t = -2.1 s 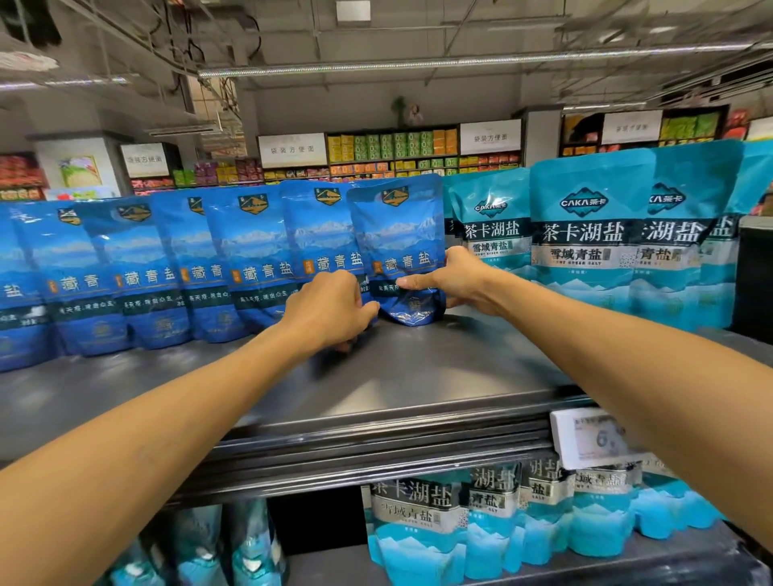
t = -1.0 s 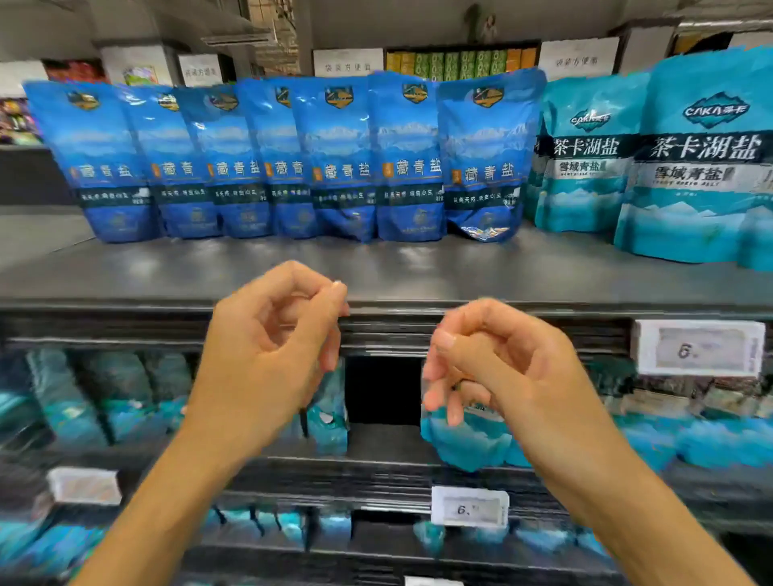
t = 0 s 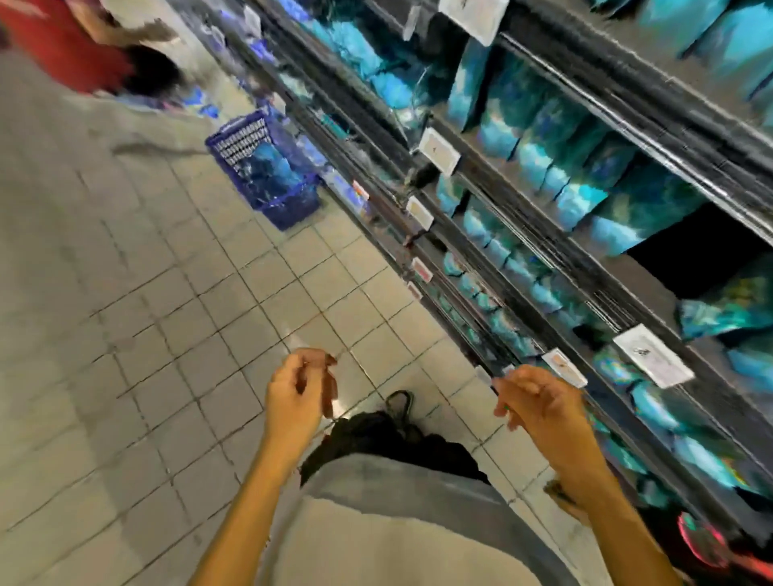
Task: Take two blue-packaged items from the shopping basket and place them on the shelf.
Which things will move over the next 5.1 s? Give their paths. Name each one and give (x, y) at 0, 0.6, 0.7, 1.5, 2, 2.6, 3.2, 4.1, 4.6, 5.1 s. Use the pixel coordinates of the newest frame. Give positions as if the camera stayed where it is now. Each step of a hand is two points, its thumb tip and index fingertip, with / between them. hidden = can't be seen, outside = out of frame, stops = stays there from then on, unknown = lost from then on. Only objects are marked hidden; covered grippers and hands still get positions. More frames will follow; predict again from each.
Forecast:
blue salt pouch: hidden hidden hidden hidden hidden hidden (281, 172) (273, 166) (222, 130) (188, 80)
blue salt pouch: hidden hidden hidden hidden hidden hidden hidden (284, 179) (237, 134) (210, 72)
left hand: (316, 358)/(335, 365) (204, 405)/(218, 404) (171, 391)/(184, 389) (110, 157)/(123, 161) (88, 122)/(102, 124) (158, 101)/(165, 102) (274, 180)/(272, 185) (273, 183)/(270, 177) (231, 148)/(235, 141) (189, 88)/(198, 90)
right hand: (496, 387)/(503, 392) (313, 290)/(323, 301) (287, 261)/(295, 271) (293, 174)/(288, 174) (199, 65)/(198, 60) (220, 105)/(215, 94) (292, 181)/(293, 185) (281, 176)/(286, 175) (229, 135)/(248, 131) (203, 65)/(206, 74)

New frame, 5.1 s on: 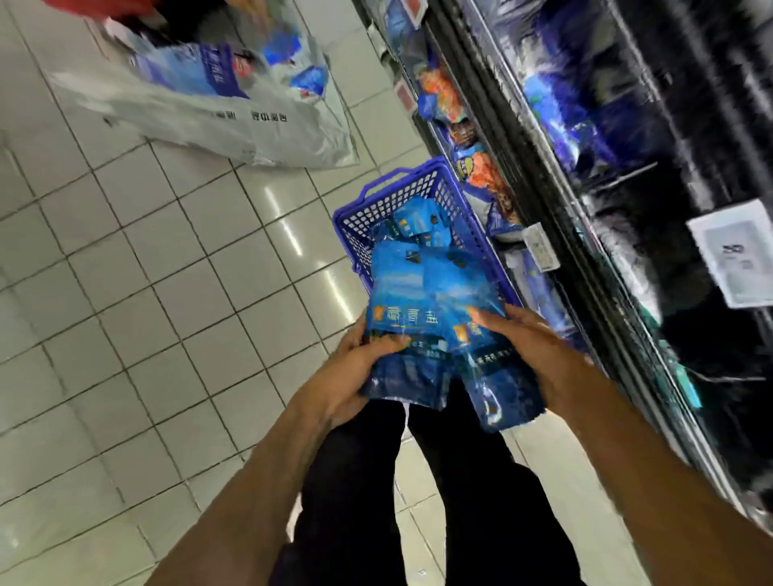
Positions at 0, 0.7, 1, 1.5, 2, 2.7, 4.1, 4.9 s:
blue salt pouch: (407, 321) (386, 412) outside outside hidden hidden hidden hidden
blue salt pouch: (483, 338) outside hidden hidden hidden hidden hidden hidden
left hand: (407, 344)/(409, 313) (427, 499)/(386, 320) outside/(579, 403) unknown
right hand: (469, 316)/(456, 310) outside outside unknown

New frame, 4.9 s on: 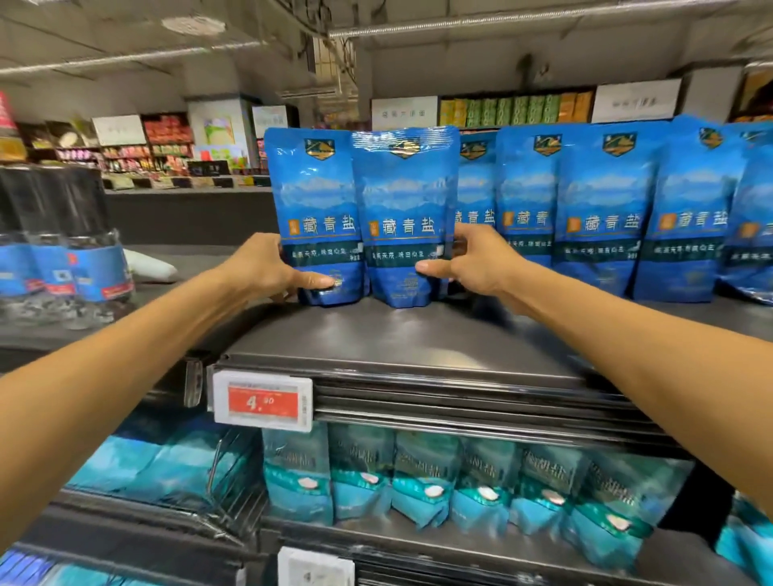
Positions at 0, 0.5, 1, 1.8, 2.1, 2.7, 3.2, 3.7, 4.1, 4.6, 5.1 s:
left hand: (336, 281)/(328, 265) (333, 282)/(320, 254) (293, 242)/(286, 248) outside outside unknown
right hand: (412, 266)/(422, 248) (408, 262)/(432, 255) (416, 267)/(440, 261) outside outside outside outside outside outside outside outside

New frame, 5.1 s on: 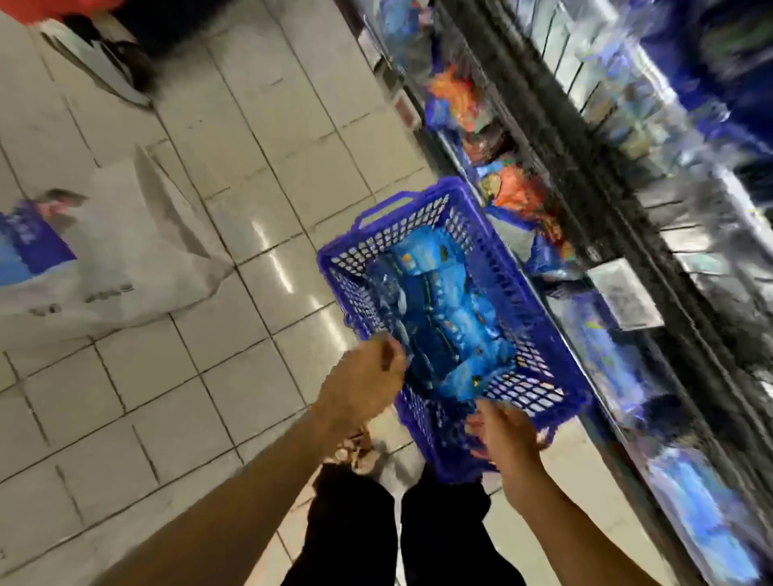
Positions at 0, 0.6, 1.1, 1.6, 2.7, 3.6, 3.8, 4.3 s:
blue salt pouch: (432, 296) (432, 296) (442, 299) (434, 321) hidden hidden hidden hidden
blue salt pouch: (459, 342) (459, 342) (460, 328) (485, 380) hidden hidden hidden hidden
left hand: (398, 354)/(398, 363) (425, 302)/(413, 260) (437, 318)/(428, 304) (424, 357)/(433, 340) unknown
right hand: (477, 400)/(470, 404) (437, 325)/(455, 351) (442, 332)/(460, 337) (466, 395)/(473, 377) unknown

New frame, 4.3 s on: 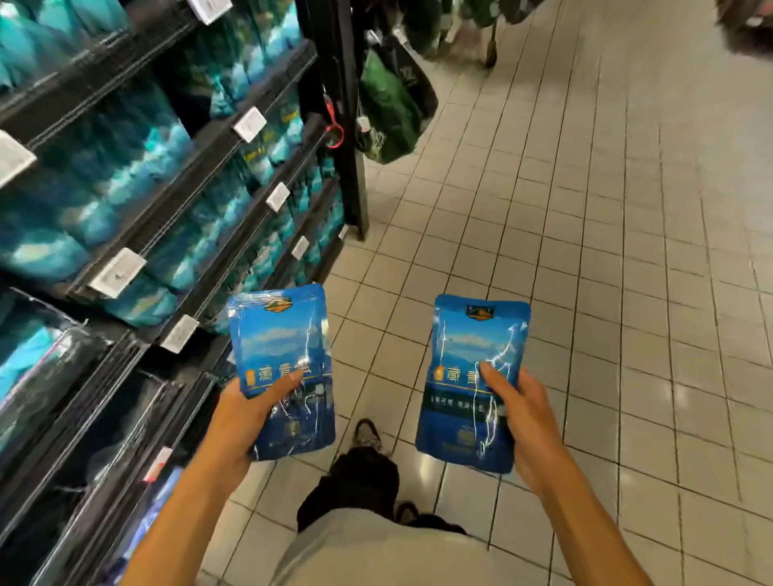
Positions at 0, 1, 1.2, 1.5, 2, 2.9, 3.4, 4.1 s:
blue salt pouch: (283, 371) outside outside outside outside outside outside outside
blue salt pouch: (472, 382) outside outside outside outside outside outside outside
left hand: (297, 379)/(290, 362) outside outside outside outside outside outside outside
right hand: (482, 368)/(473, 362) outside outside outside outside outside outside outside

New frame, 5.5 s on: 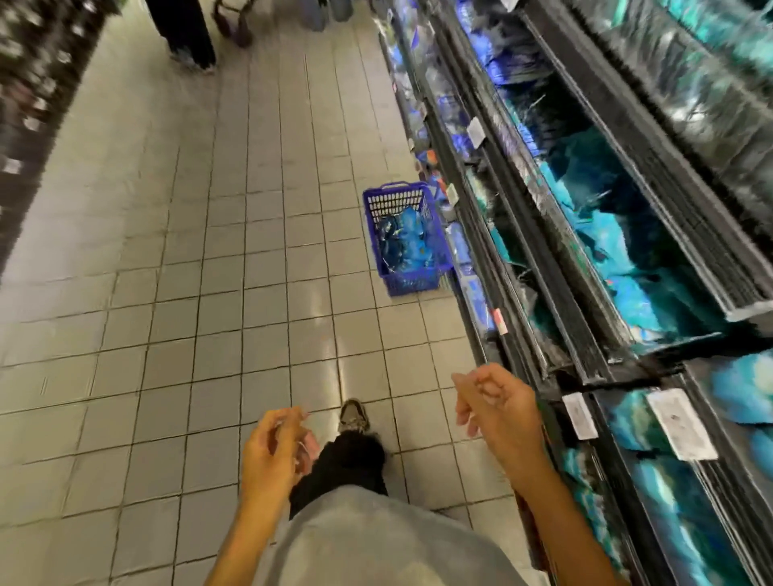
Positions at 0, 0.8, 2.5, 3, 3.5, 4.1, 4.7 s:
blue salt pouch: hidden hidden (409, 241) (410, 245) (388, 191) (354, 69) (405, 30)
blue salt pouch: hidden hidden (406, 262) (407, 263) (403, 223) (403, 93) (455, 79)
left hand: (294, 416)/(307, 418) (322, 185)/(333, 191) (402, 241)/(397, 236) (402, 250)/(397, 249) (384, 200)/(388, 196) (354, 76)/(355, 79) (407, 30)/(410, 38)
right hand: (451, 376)/(463, 394) (456, 270)/(458, 277) (398, 263)/(392, 265) (397, 261)/(394, 262) (402, 221)/(406, 225) (398, 86)/(409, 101) (456, 55)/(469, 83)

